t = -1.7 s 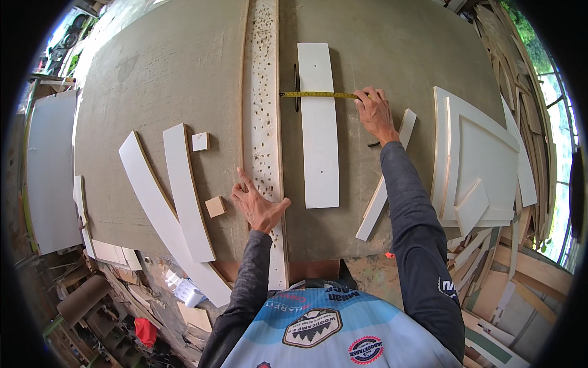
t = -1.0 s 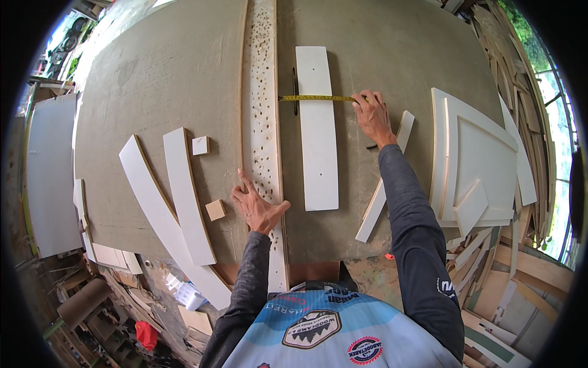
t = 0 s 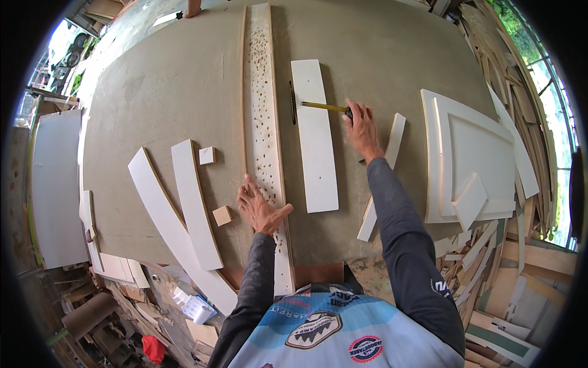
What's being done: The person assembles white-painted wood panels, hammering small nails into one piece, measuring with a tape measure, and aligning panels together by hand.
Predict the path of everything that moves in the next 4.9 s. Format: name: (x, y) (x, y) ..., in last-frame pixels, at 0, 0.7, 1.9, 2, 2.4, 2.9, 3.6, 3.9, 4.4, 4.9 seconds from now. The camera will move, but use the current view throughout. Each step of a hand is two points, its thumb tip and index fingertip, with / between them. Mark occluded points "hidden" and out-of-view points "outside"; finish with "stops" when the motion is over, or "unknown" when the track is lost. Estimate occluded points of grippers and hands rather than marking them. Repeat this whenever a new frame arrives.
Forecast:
yellow and black tape measure: (351, 112) (217, 231) hidden hidden (229, 234) stops
claw hammer with black and orange handle: (393, 248) (393, 248) (314, 247) (295, 252) (276, 252) (280, 250) (270, 121) (264, 44) (267, 54) (274, 147)
left hand: (286, 209)/(244, 177) (227, 226)/(208, 215) (231, 186)/(216, 176) (240, 184)/(217, 167) (276, 186)/(255, 163) (273, 188)/(255, 165) (270, 182)/(252, 167) (274, 182)/(257, 169) (277, 181)/(259, 167) (273, 182)/(250, 163)
right hand: (346, 116)/(348, 101) (250, 238)/(245, 221) (317, 250)/(323, 238) (300, 253)/(304, 239) (287, 253)/(287, 239) (286, 253)/(287, 242) (271, 129)/(280, 138) (257, 54)/(271, 53) (264, 60)/(277, 58) (277, 158)/(287, 157)

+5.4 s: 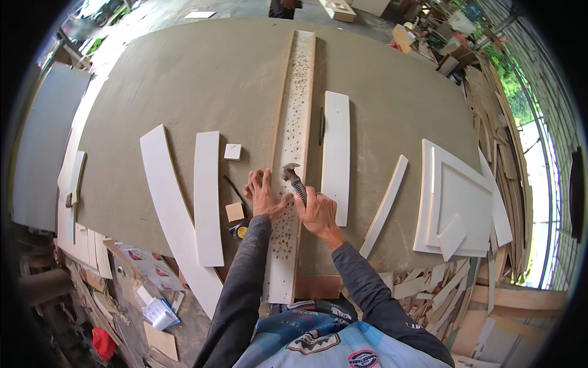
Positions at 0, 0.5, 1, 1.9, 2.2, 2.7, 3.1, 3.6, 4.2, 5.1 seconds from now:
claw hammer with black and orange handle: (299, 188) (267, 203) (229, 212) (236, 213) stops
narrow white wood strip: (433, 197) (433, 197) (433, 197) (427, 193) (361, 211) (307, 221) (310, 219) (311, 220) (327, 234) (396, 242)
medium-width white wood board: (207, 200) (207, 200) (207, 200) (207, 200) (207, 200) (207, 200) (207, 200) (207, 200) (201, 191) (305, 228)
left hand: (287, 196)/(267, 170) (261, 200)/(261, 186) (241, 211)/(228, 198) (236, 231)/(231, 222) (306, 238)/(302, 224) (302, 225)/(299, 213) (299, 221)/(301, 211) (288, 224)/(286, 209) (217, 206)/(186, 192) (303, 231)/(286, 209)
right hand: (297, 195)/(307, 195) (269, 216)/(278, 205) (339, 237)/(340, 231) (409, 220)/(422, 215) (340, 263)/(352, 249) (295, 258)/(311, 248) (298, 266)/(310, 253) (302, 265)/(315, 249) (329, 272)/(337, 254) (296, 291)/(309, 271)

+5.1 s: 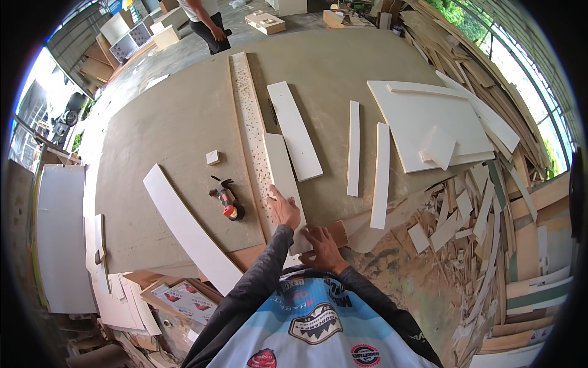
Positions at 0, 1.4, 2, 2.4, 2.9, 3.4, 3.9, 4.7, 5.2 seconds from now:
medium-width white wood board: (285, 190) (270, 184) (251, 189) (256, 190) (273, 185) (285, 177) (281, 169) (280, 165) (278, 160)
left hand: (291, 200)/(268, 186) (259, 203)/(249, 192) (251, 220)/(233, 209) (253, 224)/(237, 212) (271, 209)/(253, 196) (282, 193)/(268, 183) (282, 183)/(270, 174) (278, 179)/(265, 170) (281, 176)/(269, 167)
right hand: (304, 255)/(306, 228) (444, 199)/(440, 199) (466, 164)/(462, 166) (468, 163)/(458, 166) (448, 174)/(450, 172) (315, 238)/(306, 225) (307, 229)/(301, 219) (295, 228)/(293, 220) (299, 223)/(296, 216)

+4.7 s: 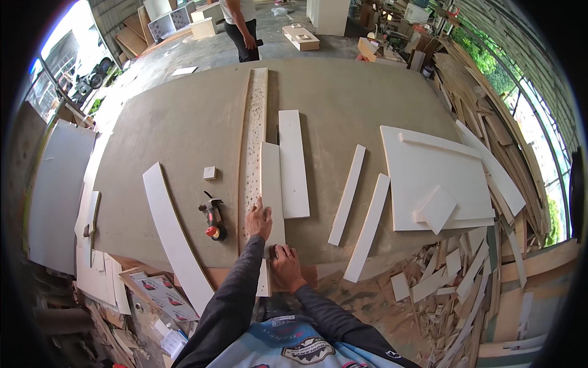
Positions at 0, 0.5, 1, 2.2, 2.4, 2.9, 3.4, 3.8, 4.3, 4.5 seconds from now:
medium-width white wood board: (272, 199) (273, 194) (274, 190) (275, 179) (274, 177) (274, 170) (274, 165) stops
left hand: (268, 210)/(259, 197) (272, 207)/(263, 195) (274, 204)/(264, 192) (274, 192)/(266, 182) (274, 189)/(266, 179) (274, 182)/(266, 172) (274, 177)/(266, 167) (274, 175)/(266, 165) (274, 172)/(266, 163) (273, 170)/(266, 161)
right hand: (273, 261)/(273, 253) (278, 258)/(277, 249) (279, 255)/(278, 245) (280, 241)/(279, 233) (280, 237)/(278, 229) (280, 229)/(278, 223) (277, 223)/(278, 218) (266, 219)/(272, 226) (268, 218)/(270, 222) (269, 216)/(270, 219)

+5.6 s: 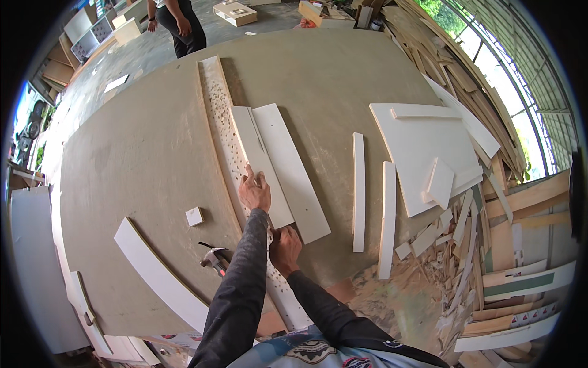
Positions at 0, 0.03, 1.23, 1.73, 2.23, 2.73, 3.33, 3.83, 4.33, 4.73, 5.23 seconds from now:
medium-width white wood board: (260, 167) (260, 167) (257, 158) (255, 155) (252, 150) (251, 146) (249, 143) (248, 138) (247, 136) stops
left hand: (261, 175)/(248, 166) (261, 175)/(248, 166) (257, 165)/(244, 156) (255, 160)/(242, 152) (253, 155)/(239, 147) (251, 151)/(238, 144) (249, 146)/(236, 138) (247, 142)/(235, 134) (246, 139)/(235, 132) (246, 136)/(234, 130) (245, 134)/(234, 127)
right hand: (274, 229)/(277, 234) (274, 229)/(276, 234) (269, 219)/(271, 225) (265, 213)/(268, 220) (262, 207)/(265, 214) (259, 202)/(262, 209) (255, 197)/(260, 203) (253, 191)/(257, 197) (251, 186)/(256, 193) (250, 183)/(254, 191) (249, 180)/(253, 188)

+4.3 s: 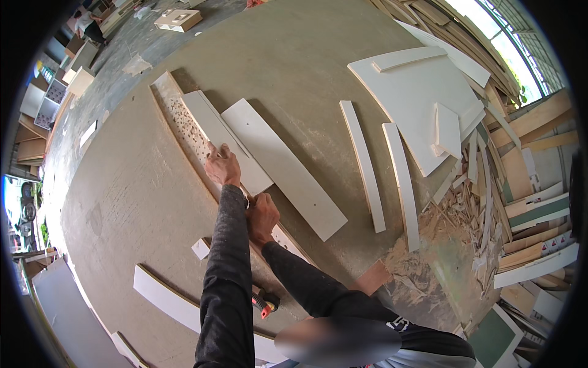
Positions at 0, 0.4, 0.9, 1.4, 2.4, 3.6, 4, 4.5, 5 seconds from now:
medium-width white wood board: (225, 144) (223, 142) (222, 140) (220, 137) (218, 133) (215, 129) stops
left hand: (225, 146)/(211, 144) (224, 144)/(210, 141) (222, 142)/(208, 139) (220, 140)/(207, 137) (217, 136)/(203, 133) (214, 131)/(201, 129) (213, 130)/(200, 127) stops
right hand: (247, 196)/(255, 202) (245, 193)/(252, 199) (243, 190)/(250, 197) (241, 189)/(248, 194) (237, 183)/(244, 189) (234, 179)/(240, 183) (232, 178)/(239, 182) stops

